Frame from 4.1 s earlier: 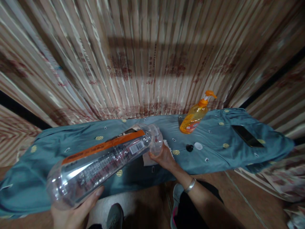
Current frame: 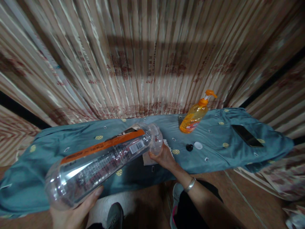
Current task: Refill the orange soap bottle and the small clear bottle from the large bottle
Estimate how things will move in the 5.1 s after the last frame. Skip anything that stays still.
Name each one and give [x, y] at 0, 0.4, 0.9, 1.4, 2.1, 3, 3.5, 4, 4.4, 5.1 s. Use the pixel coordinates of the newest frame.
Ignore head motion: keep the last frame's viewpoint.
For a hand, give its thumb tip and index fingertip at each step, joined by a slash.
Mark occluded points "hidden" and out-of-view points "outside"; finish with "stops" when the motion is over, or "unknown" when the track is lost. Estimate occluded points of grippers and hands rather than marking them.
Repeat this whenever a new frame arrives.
large clear bottle with orange label: hidden [96, 165] [97, 164] [100, 161] [103, 158] stops

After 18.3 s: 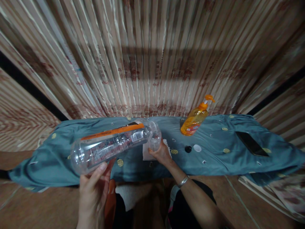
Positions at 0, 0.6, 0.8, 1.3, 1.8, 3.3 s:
left hand: [111, 160]/[99, 164] [110, 159]/[100, 160] [111, 159]/[100, 159] [110, 159]/[99, 164] [108, 158]/[99, 161] [110, 160]/[97, 176]

